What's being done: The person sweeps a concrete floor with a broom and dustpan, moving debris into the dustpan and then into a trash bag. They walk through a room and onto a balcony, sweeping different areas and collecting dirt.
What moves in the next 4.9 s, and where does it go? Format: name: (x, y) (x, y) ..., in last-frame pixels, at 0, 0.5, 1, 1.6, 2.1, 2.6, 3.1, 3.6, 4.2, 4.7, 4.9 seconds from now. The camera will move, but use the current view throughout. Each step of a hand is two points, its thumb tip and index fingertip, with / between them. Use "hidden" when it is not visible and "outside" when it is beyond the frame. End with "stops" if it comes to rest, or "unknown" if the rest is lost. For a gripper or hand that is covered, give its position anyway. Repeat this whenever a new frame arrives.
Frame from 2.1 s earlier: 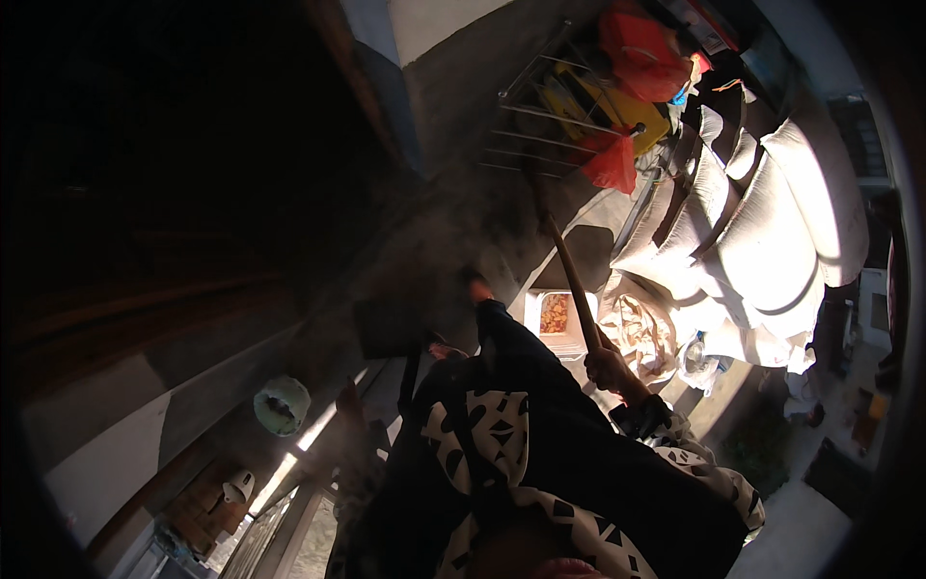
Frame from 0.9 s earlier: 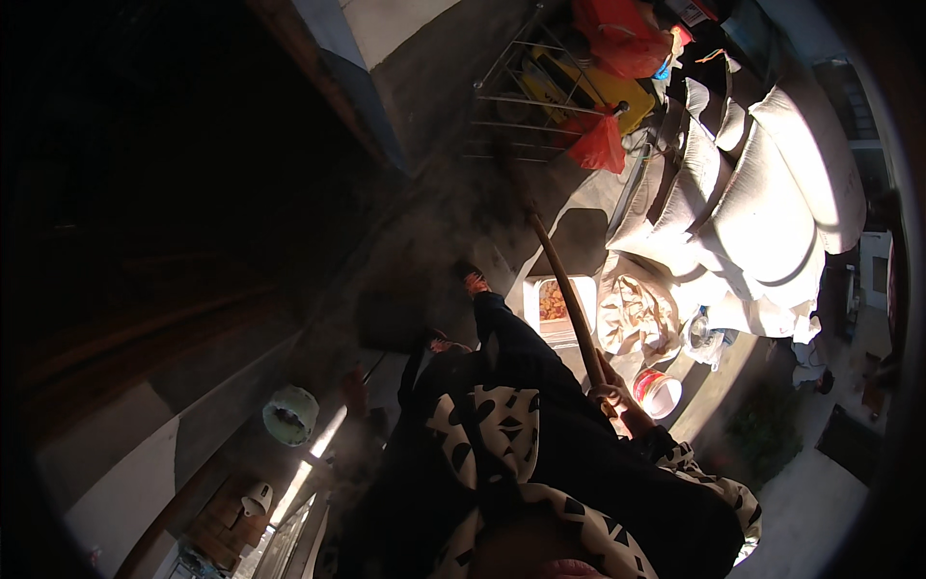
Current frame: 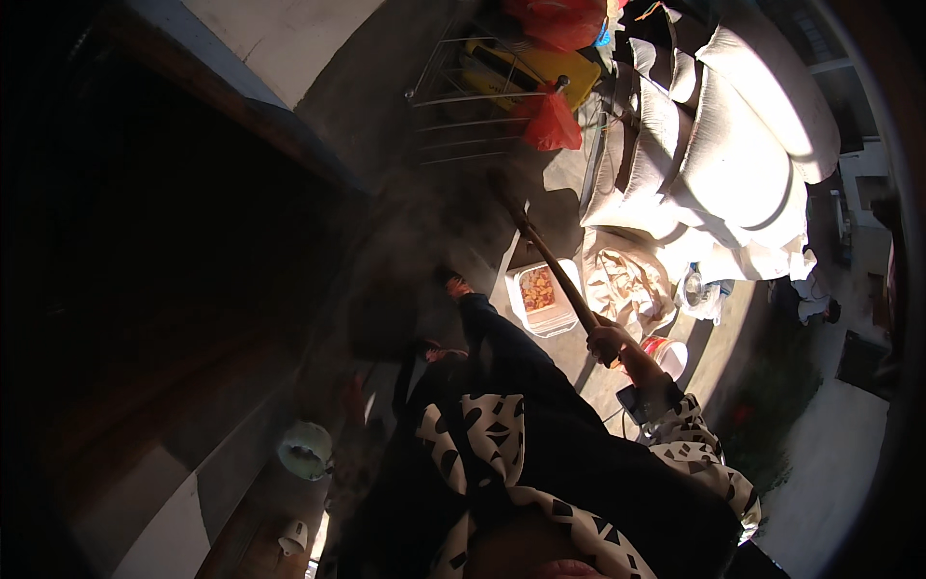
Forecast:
wooden-handled straw broom: (532, 236) (554, 200) (513, 241) (491, 223) (549, 229) (516, 253) (514, 186) (556, 236) (494, 212) (519, 243) (503, 237)
long-handled metal dustpan: (380, 327) (384, 340) (396, 327) (394, 341) (382, 344) (392, 337) (398, 356) (394, 353) (396, 349) (397, 362) (401, 367)
left hand: (368, 387)/(356, 374) (357, 408)/(353, 415) (385, 409)/(379, 399) (378, 383)/(373, 378) (388, 392)/(375, 371) (389, 394)/(379, 381) (396, 402)/(385, 387) (395, 401)/(383, 385) (394, 416)/(387, 404) (404, 430)/(402, 423) (417, 439)/(405, 426)
right hand: (590, 330)/(586, 316) (559, 225)/(556, 249) (599, 349)/(591, 312) (570, 309)/(562, 277) (621, 357)/(619, 302) (618, 367)/(610, 318) (565, 250)/(545, 214) (608, 301)/(611, 306) (513, 240)/(516, 263) (568, 280)/(557, 294) (503, 256)/(505, 268)

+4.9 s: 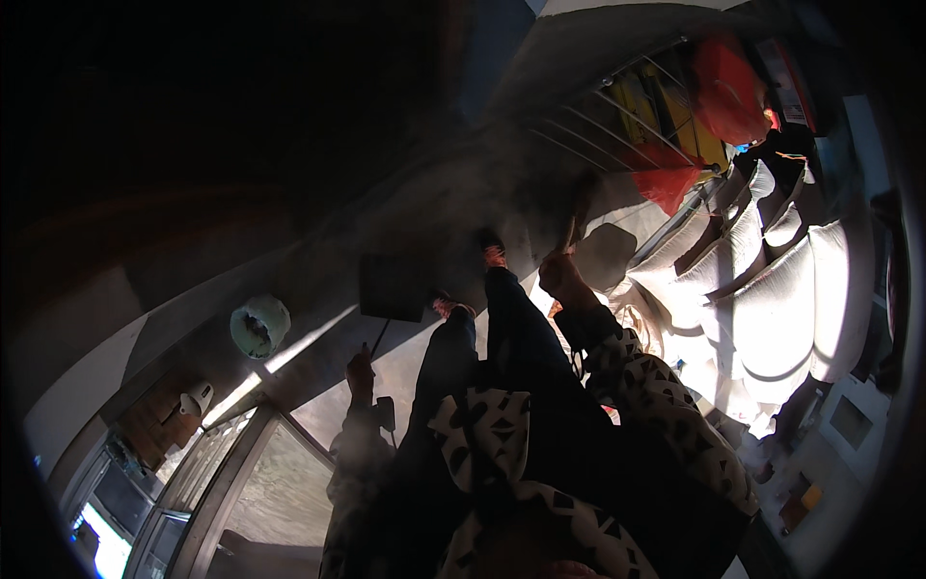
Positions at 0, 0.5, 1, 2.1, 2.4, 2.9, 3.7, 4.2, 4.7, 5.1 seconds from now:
wooden-handled straw broom: (569, 234) (468, 207) (455, 162) (351, 115) (328, 108) (440, 221) (419, 97) (436, 265) (368, 282) (458, 252)
long-handled metal dustpan: (392, 287) (396, 295) (388, 301) (409, 281) (423, 293) (452, 309) (463, 320) (474, 305) (482, 322) (488, 331)
left hand: (367, 361)/(364, 343) (382, 358)/(381, 344) (390, 359)/(395, 370) (442, 366)/(463, 376) (468, 375)/(486, 381) (486, 368)/(500, 372) (508, 386)/(526, 388) (528, 353)/(544, 356) (532, 348)/(548, 351) (525, 349)/(539, 352)
right hand: (558, 251)/(554, 261) (513, 277)/(511, 265) (519, 217)/(506, 204) (441, 132)/(419, 112) (373, 131)/(354, 112) (563, 220)/(528, 197) (472, 126)/(460, 97) (545, 239)/(515, 219) (448, 257)/(410, 248) (572, 167)/(526, 167)

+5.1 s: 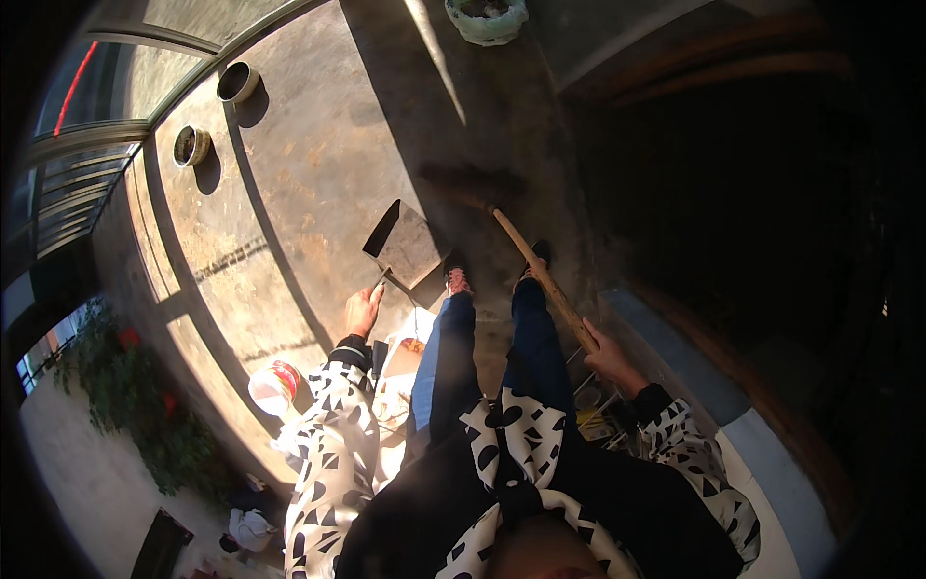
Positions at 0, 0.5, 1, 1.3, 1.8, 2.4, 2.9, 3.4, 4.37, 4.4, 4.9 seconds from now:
wooden-handled straw broom: (512, 233) (497, 246) (502, 176) (550, 135) (400, 124) (380, 33) (438, 156) (539, 121) (550, 137) (550, 135) (481, 58)
long-handled metal dustpan: (404, 245) (401, 237) (398, 226) (396, 234) (380, 211) (378, 189) (366, 182) (326, 42) outside outside (333, 85)
left hand: (381, 287)/(371, 301) (390, 275)/(380, 288) (376, 265)/(369, 281) (374, 294)/(374, 312) (348, 271)/(354, 292) (360, 253)/(371, 273) (352, 220)/(364, 240) (335, 127)/(343, 144) (509, 4)/(487, 14) (496, 0)/(474, 12) (301, 83)/(309, 106)
right hand: (589, 363)/(588, 320) (519, 366)/(531, 331) (573, 309)/(577, 264) (532, 214)/(561, 190) (464, 207)/(466, 173) (439, 91)/(434, 60) (606, 213)/(573, 170) (617, 236)/(616, 201) (574, 220)/(570, 210) (575, 219)/(571, 209) (589, 126)/(569, 120)

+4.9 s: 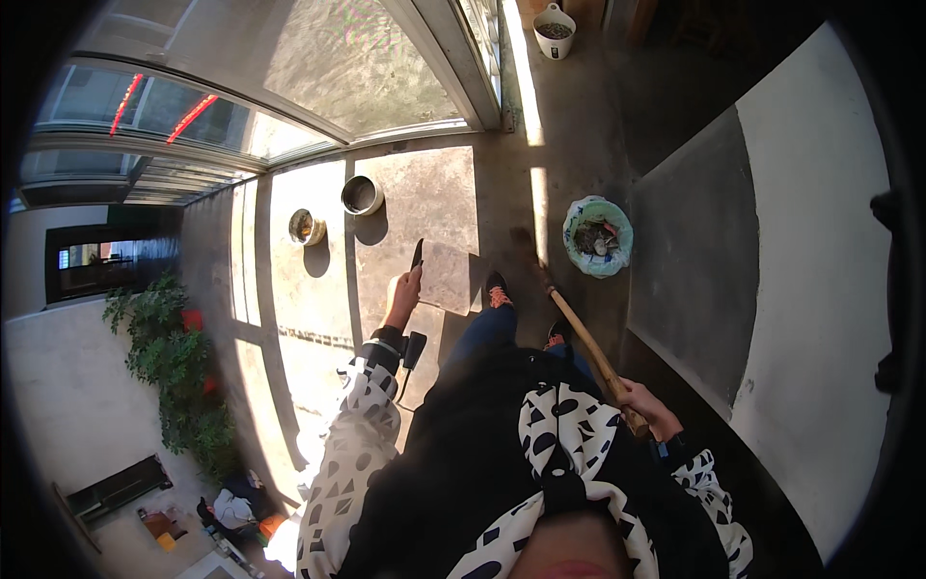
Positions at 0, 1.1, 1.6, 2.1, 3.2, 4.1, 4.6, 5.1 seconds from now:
wooden-handled straw broom: (566, 308) (580, 120) (522, 39) outside (524, 27) outside outside outside
long-handled metal dustpan: (444, 278) (438, 219) (438, 208) hidden hidden hidden (443, 219) (449, 244)
left hand: (418, 267)/(420, 288) (389, 260)/(396, 282) (389, 242)/(397, 259) (362, 282)/(385, 298) (401, 291)/(425, 305) (407, 258)/(424, 273) (407, 252)/(421, 270) (388, 267)/(406, 281)
right hand: (615, 403)/(607, 385) (622, 186)/(621, 183) (560, 88)/(555, 85) (512, 24)/(514, 25) (565, 38)/(567, 39) outside outside (574, 27)/(572, 12)

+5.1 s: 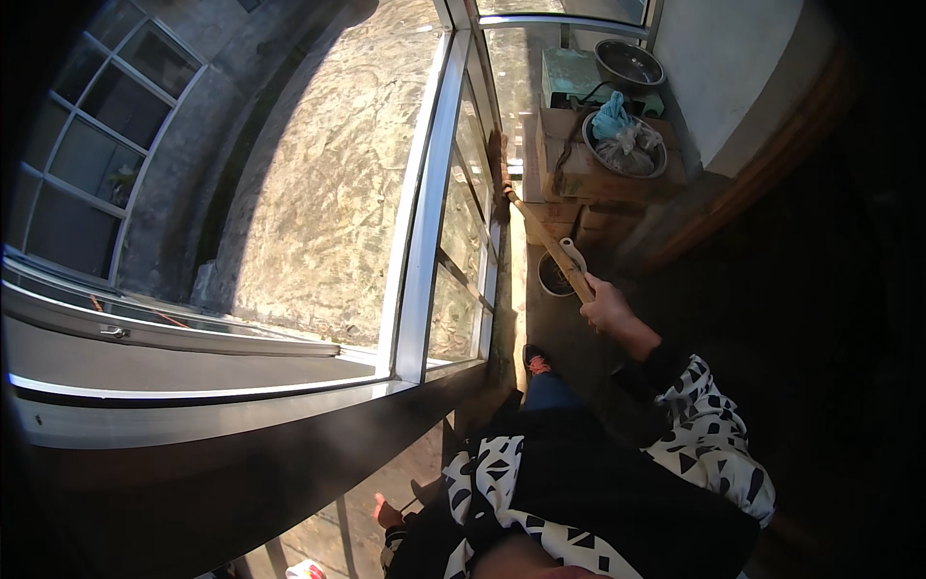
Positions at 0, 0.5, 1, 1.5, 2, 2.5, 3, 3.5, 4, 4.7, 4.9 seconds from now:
wooden-handled straw broom: (527, 213) (539, 176) (519, 218) (523, 223) (519, 382) (574, 376) (542, 408) (487, 483) (461, 459) (515, 503) (480, 521)
long-handled metal dustpan: (430, 475) (434, 449) (430, 449) (425, 448) (421, 448) (407, 465) (419, 480) (413, 507) (421, 534) (425, 548) (426, 553)
left hand: (376, 493)/(391, 503) (385, 472)/(395, 490) (379, 493)/(391, 505) (359, 530)/(371, 543) (371, 481)/(377, 498) (347, 507)/(354, 524) (367, 512)/(370, 528) (399, 539)/(401, 550) (391, 577)/outside outside outside
right hand: (584, 312)/(588, 274) (635, 337)/(641, 285) (551, 283)/(554, 263) (533, 272)/(534, 261) (560, 432)/(560, 412) (633, 439)/(631, 413) (559, 486)/(563, 447) (566, 545)/(561, 510) (523, 517)/(506, 490) (529, 553)/(539, 522) outside/(520, 558)

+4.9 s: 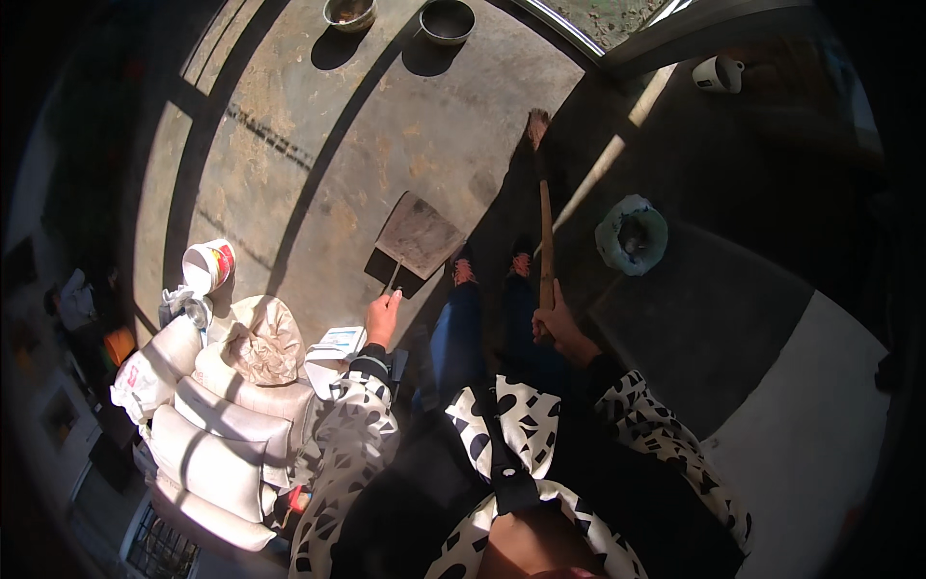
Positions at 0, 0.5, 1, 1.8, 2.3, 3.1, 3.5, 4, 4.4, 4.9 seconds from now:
wooden-handled straw broom: (546, 203) (495, 168) (487, 202) (513, 250) (479, 295) (609, 290) (640, 288) (638, 282) (625, 268) (621, 264)
long-handled metal dustpan: (420, 234) (405, 259) (400, 265) (417, 260) (416, 255) (609, 269) (672, 242) (674, 225) (668, 222) (661, 215)
left hand: (398, 289)/(390, 307) (385, 307)/(380, 323) (380, 313)/(374, 330) (404, 292)/(393, 303) (401, 288)/(387, 300) (641, 230)/(618, 227) (712, 218)/(697, 207) (716, 237)/(707, 224) (713, 242)/(705, 228) (716, 223)/(706, 210)
right hand: (536, 316)/(557, 283) (562, 292)/(561, 241) (566, 298)/(551, 262) (530, 378)/(542, 335) (537, 454)/(541, 409) (535, 466)/(537, 455) (549, 462)/(550, 450) (541, 436)/(545, 422) (531, 416)/(537, 406) (528, 430)/(533, 418)

